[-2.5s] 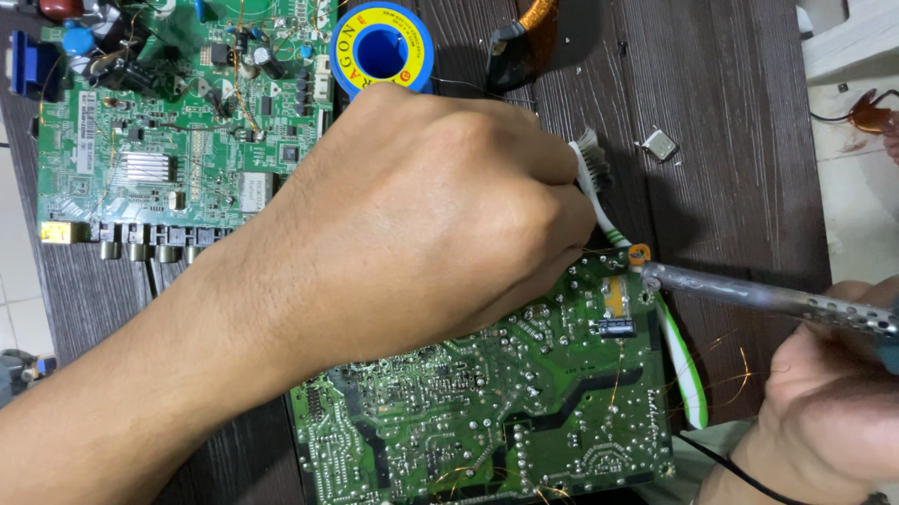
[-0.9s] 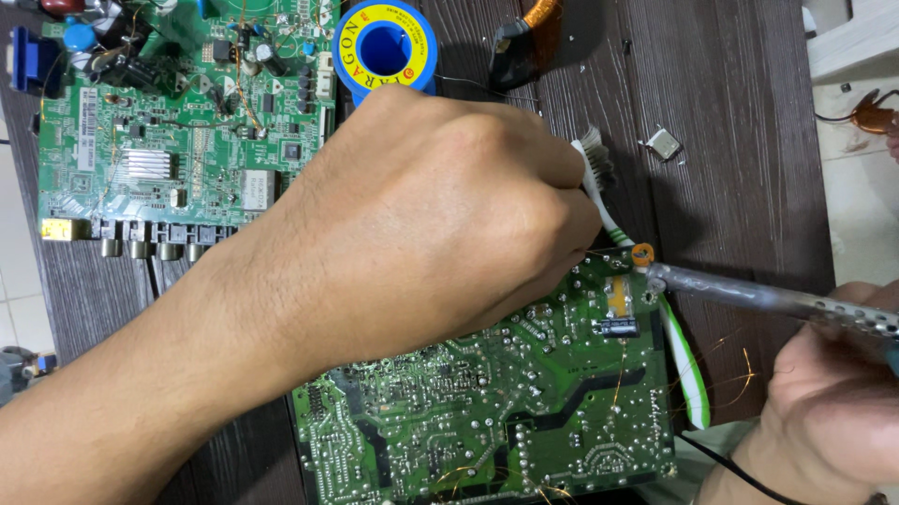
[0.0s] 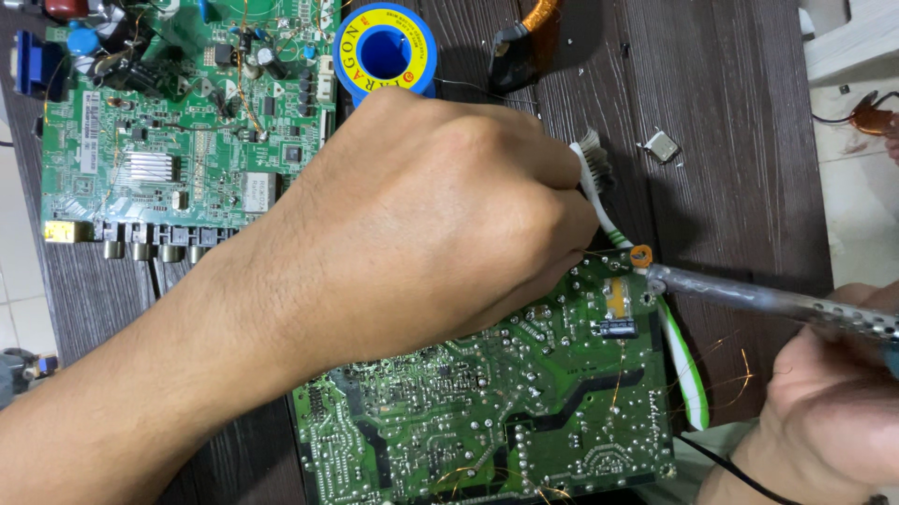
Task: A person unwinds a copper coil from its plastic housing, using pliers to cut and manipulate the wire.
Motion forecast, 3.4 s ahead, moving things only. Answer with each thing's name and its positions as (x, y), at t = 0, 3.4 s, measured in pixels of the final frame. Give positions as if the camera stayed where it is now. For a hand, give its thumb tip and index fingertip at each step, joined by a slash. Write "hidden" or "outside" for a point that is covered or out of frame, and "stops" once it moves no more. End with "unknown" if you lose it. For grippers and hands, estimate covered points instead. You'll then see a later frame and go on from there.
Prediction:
thin copper wire strand: (604, 252) (473, 460)
left hand: (554, 220)/(501, 244) (463, 454)/(431, 482)

